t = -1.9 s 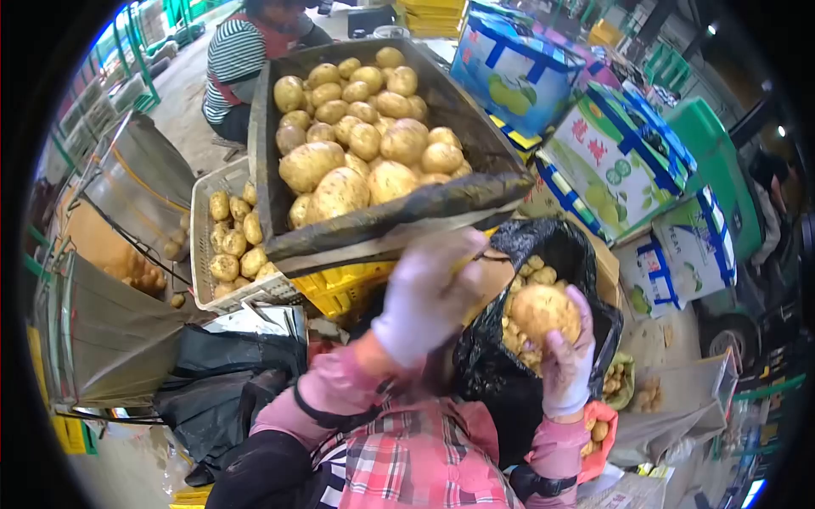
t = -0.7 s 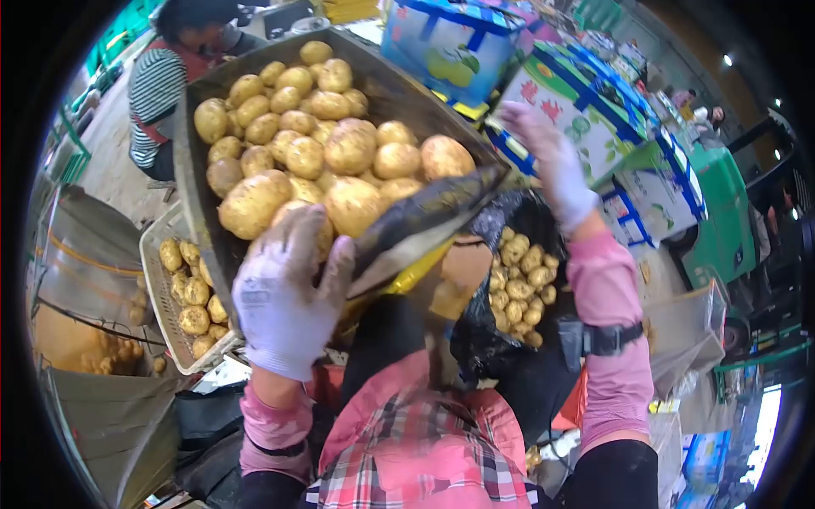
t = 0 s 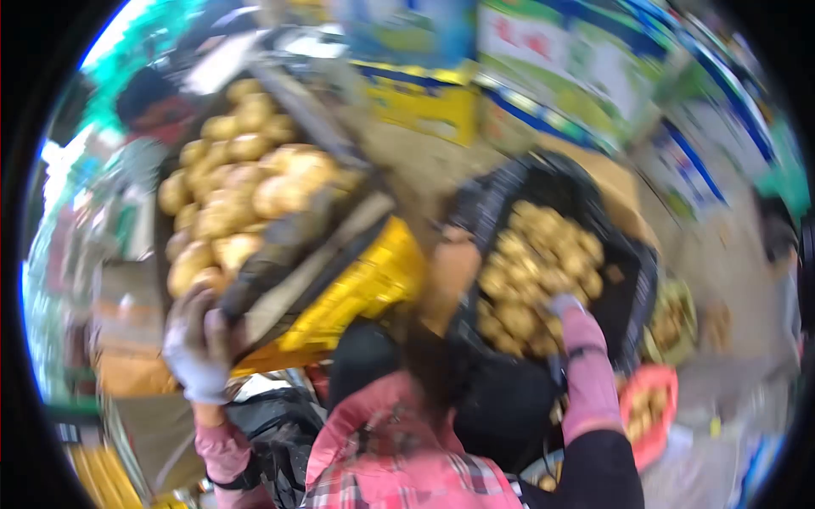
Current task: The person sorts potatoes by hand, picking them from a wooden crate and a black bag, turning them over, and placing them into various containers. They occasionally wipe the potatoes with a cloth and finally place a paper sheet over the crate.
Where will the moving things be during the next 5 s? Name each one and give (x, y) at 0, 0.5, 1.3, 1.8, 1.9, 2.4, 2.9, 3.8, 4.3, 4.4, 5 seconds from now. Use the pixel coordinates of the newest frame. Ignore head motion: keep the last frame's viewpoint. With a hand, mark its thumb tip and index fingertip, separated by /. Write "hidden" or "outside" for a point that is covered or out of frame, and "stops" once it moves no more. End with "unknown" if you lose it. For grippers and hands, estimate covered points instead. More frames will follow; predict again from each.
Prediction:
round potato with dirt patches: hidden hidden (425, 395) (392, 433) (385, 456) hidden hidden (426, 437) (417, 443) (424, 445) (434, 450)
oval yellow potato: hidden hidden hidden (434, 410) (422, 413) (410, 434) (427, 444) hidden hidden hidden hidden
left hand: (212, 309)/(208, 295) (213, 318)/(195, 297) (399, 370)/(452, 375) (372, 414)/(413, 385) (381, 441)/(405, 380) unknown
right hand: (536, 305)/(549, 299) (539, 309)/(552, 299) (409, 406)/(445, 360) (410, 449)/(442, 377) (413, 433)/(446, 373) (440, 444)/(452, 393) (443, 451)/(447, 411) (617, 402)/(630, 373) (398, 468)/(428, 413) (405, 478)/(436, 418) (420, 473)/(447, 443)

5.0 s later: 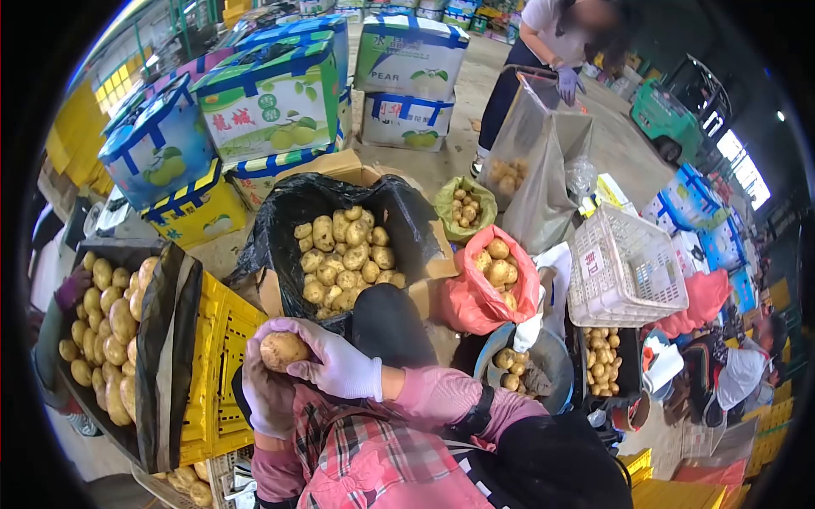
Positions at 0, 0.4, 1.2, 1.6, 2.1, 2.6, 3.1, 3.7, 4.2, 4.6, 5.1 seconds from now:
round potato with dirt patches: (284, 350) (282, 341) (283, 345) (283, 350) (274, 349) (273, 347) (115, 298) hidden hidden hidden hidden
large pale speckled potato: hidden hidden hidden hidden hidden hidden hidden hidden hidden (356, 223) (285, 256)
left hand: (249, 344)/(279, 325) (260, 346)/(272, 328) (265, 353)/(270, 339) (258, 349)/(277, 332) (242, 360)/(262, 320) (253, 344)/(266, 323) (107, 430)/(90, 422) (115, 415)/(99, 410) (117, 417)/(110, 414) (116, 425)/(113, 425) (143, 404)/(120, 386)
right hand: (288, 369)/(274, 327) (286, 355)/(279, 316) (284, 365)/(274, 318) (281, 381)/(270, 316) (281, 330)/(272, 312) (280, 372)/(261, 321) (114, 302)/(111, 275) (112, 276)/(112, 272) (348, 221)/(357, 214) (342, 237)/(359, 224) (313, 271)/(268, 216)

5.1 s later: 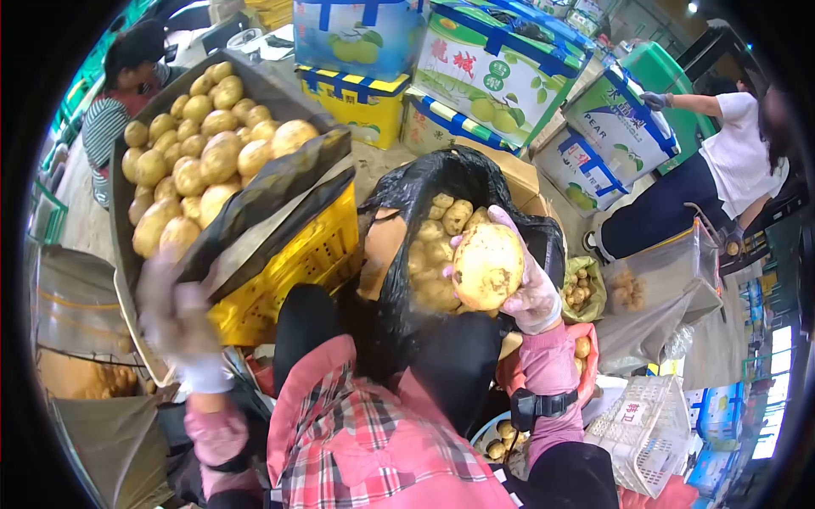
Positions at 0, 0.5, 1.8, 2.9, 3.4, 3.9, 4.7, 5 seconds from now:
large pale speckled potato: (486, 265) (420, 342) (415, 335) hidden hidden hidden hidden hidden
large smooth yellow potato: hidden hidden hidden hidden hidden hidden (404, 310) (394, 327)
left hand: (193, 283)/(176, 245) (387, 321)/(405, 289) (388, 328)/(405, 298) (170, 247)/(149, 228) (174, 257)/(177, 258) (181, 259)/(178, 255) (409, 349)/(362, 263) (392, 333)/(368, 284)
right hand: (510, 309)/(490, 207) (454, 367)/(425, 290) (403, 368)/(440, 293) (682, 282)/(692, 268) (470, 277)/(475, 268) (483, 327)/(487, 320) (431, 310)/(422, 264) (421, 321)/(408, 290)

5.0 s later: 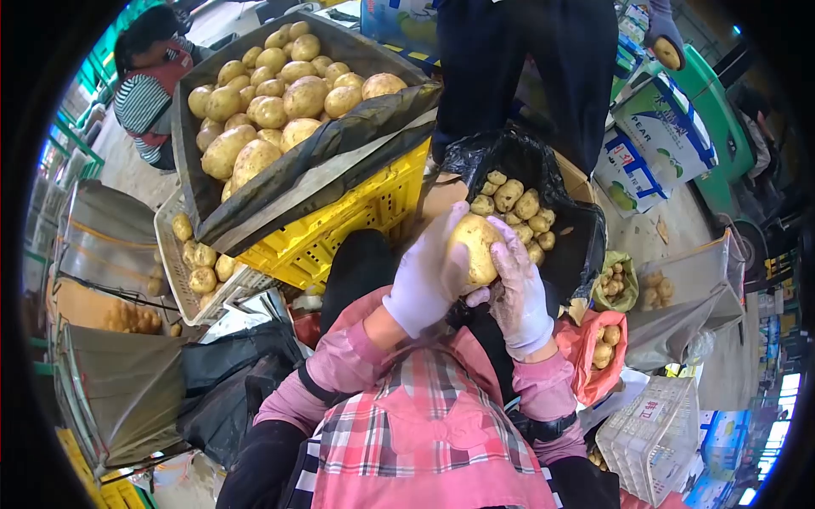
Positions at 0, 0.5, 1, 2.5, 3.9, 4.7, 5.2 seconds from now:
large smooth yellow potato: (472, 252) (487, 252) (484, 251) (482, 248) (351, 85) (323, 62) hidden
left hand: (470, 258)/(454, 210) (464, 248)/(461, 220) (464, 262)/(468, 216) (446, 218)/(473, 225) (271, 197)/(263, 167) (210, 179)/(201, 166) (203, 179)/(213, 173)
right hand: (501, 245)/(486, 223) (497, 262)/(512, 222) (525, 243)/(509, 225) (470, 282)/(510, 218) (322, 104)/(364, 56) (331, 71)/(320, 48) (582, 205)/(587, 192)

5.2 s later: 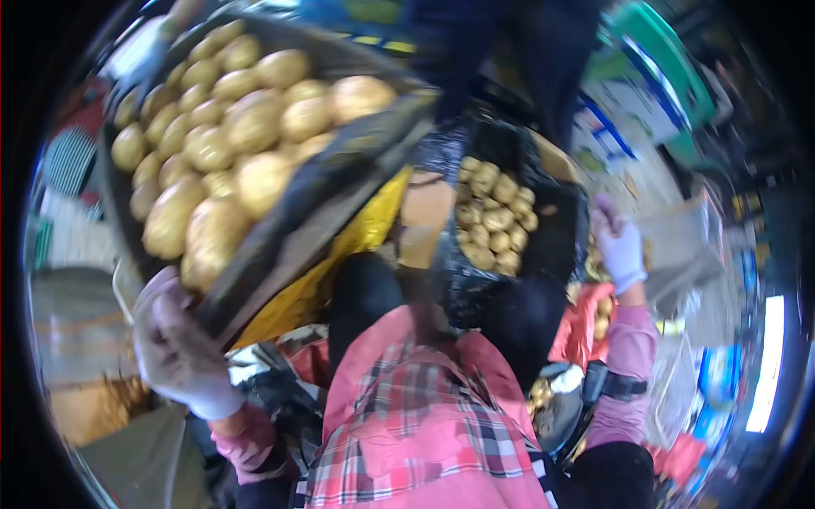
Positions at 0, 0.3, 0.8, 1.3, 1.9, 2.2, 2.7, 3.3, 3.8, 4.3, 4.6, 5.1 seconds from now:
gray-brown cloth: hidden hidden (554, 418) (564, 394) (595, 281) (145, 143) (134, 192) (144, 208) (146, 192) (137, 212) (148, 181) (348, 138)
left hand: (160, 300)/(168, 282) (170, 277)/(160, 265) (181, 262)/(144, 277) (214, 286)/(204, 300) (220, 303)/(214, 319) (221, 299)/(213, 320) (219, 295)/(205, 301) (229, 296)/(208, 290) (230, 290)/(210, 287) (231, 295)/(208, 287) (229, 296)/(208, 286) (228, 301)/(207, 290)
right hand: (594, 215)/(595, 198) (593, 344)/(592, 341) (519, 441)/(519, 441) (574, 325)/(582, 316) (631, 324)/(626, 244) (115, 157)/(111, 84) (145, 215)/(127, 192) (149, 209)/(142, 206) (153, 189)/(152, 192) (156, 195)/(143, 213) (160, 179)/(154, 187) (328, 98)/(286, 67)

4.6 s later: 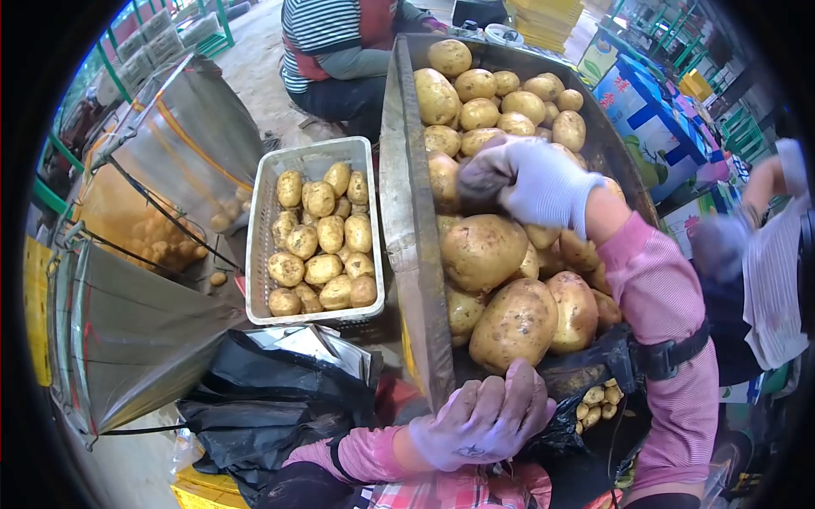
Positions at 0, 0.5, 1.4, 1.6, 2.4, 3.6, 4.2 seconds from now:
gray-brown cloth: (481, 178) (685, 387) outside outside outside hidden hidden
large round golden potato: hidden hidden hidden hidden hidden (617, 386) (627, 469)
left hand: (542, 399)/(529, 375) (536, 401)/(536, 384) (605, 441)/(614, 428) (602, 435)/(609, 424) (596, 443)/(601, 433) (588, 406)/(586, 399) (623, 466)/(635, 449)
right hand: (502, 197)/(482, 191) (721, 408)/(716, 350) outside outside outside (610, 397)/(612, 374) (619, 492)/(662, 461)

